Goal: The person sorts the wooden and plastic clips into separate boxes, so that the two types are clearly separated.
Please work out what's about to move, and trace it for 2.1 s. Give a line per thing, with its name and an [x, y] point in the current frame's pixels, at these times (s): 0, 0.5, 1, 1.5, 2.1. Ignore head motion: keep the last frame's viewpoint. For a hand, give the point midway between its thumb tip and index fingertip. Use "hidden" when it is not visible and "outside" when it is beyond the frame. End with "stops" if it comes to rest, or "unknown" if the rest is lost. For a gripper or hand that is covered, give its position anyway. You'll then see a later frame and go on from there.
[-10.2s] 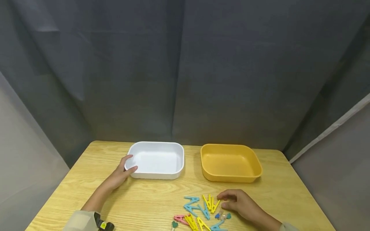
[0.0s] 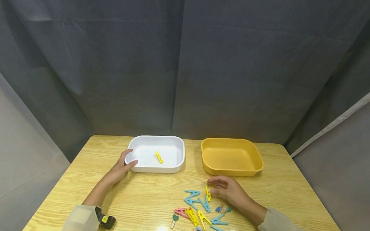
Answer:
yellow plastic clothespin: [209, 193] [209, 194] [210, 197] [209, 193] [204, 183]
right hand: [214, 183] [217, 186] [218, 189] [219, 187] [215, 179]

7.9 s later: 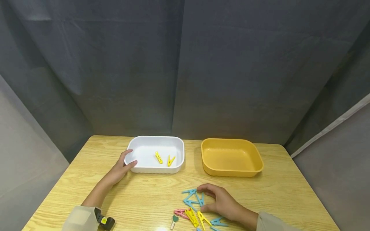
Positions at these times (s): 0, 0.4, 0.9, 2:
blue plastic clothespin: [201, 200] [201, 199] [201, 197] [190, 176]
right hand: [203, 196] [203, 197] [205, 193] [195, 172]

